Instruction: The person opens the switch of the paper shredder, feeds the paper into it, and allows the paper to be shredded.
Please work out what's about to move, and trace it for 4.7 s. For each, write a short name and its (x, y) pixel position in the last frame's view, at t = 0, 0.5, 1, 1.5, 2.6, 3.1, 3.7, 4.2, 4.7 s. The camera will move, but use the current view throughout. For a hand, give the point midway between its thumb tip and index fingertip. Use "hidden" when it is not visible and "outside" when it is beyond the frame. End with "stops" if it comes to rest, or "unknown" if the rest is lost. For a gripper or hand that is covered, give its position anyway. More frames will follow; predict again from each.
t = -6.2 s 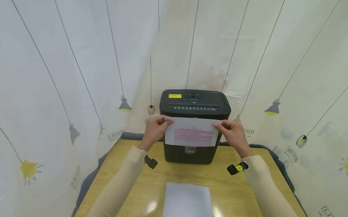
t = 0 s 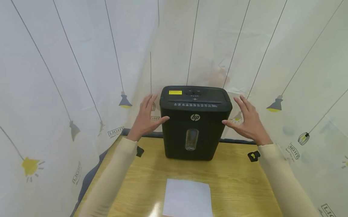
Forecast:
left hand: (164, 106) (162, 123) (164, 140) (169, 157) (176, 188) (177, 190) (177, 189) (177, 187) (172, 183)
right hand: (227, 110) (227, 124) (219, 138) (212, 153) (197, 188) (198, 188) (198, 190) (200, 185) (201, 187)

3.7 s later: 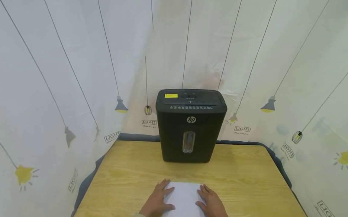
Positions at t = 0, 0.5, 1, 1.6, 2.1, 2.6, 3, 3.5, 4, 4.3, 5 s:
blank white paper sheet: (185, 200) (185, 200) (186, 200) (186, 197) (187, 193) (186, 185) (186, 176) (186, 165) (187, 155) (189, 153) (189, 142)
left hand: (175, 192) (175, 190) (170, 186) (170, 183) (169, 180) (168, 172) (168, 165) (168, 154) (168, 146) (169, 144) (169, 135)
right hand: (196, 193) (198, 187) (199, 189) (201, 185) (203, 181) (202, 173) (202, 165) (202, 156) (204, 148) (210, 148) (211, 139)

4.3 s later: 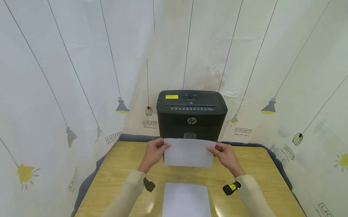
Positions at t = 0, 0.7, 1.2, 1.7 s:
blank white paper sheet: (189, 153) (190, 143) (190, 132) (190, 119)
left hand: (169, 144) (169, 136) (168, 126) (168, 114)
right hand: (210, 149) (212, 140) (214, 130) (213, 118)

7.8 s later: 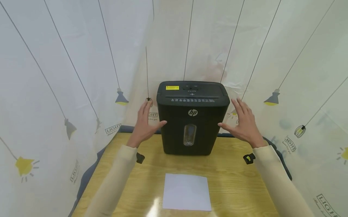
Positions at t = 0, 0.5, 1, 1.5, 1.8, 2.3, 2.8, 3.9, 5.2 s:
left hand: (160, 111) (161, 128) (165, 146) (170, 161) (173, 169) (176, 180) (176, 181) (175, 178) (167, 176)
right hand: (224, 112) (221, 128) (213, 143) (207, 158) (202, 167) (198, 177) (197, 180) (199, 180) (200, 175)

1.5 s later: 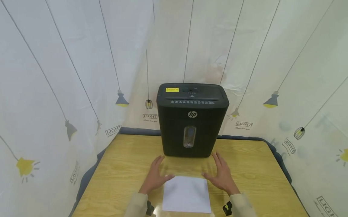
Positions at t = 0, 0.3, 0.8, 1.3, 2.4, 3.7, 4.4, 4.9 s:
blank white paper sheet: (186, 193) (186, 193) (186, 193) (186, 193) (187, 193) (185, 189) (186, 182) (187, 174)
left hand: (169, 163) (173, 170) (176, 181) (176, 183) (175, 180) (167, 178) (168, 171) (170, 163)
right hand: (206, 160) (202, 169) (198, 178) (197, 182) (199, 182) (200, 177) (202, 171) (204, 164)

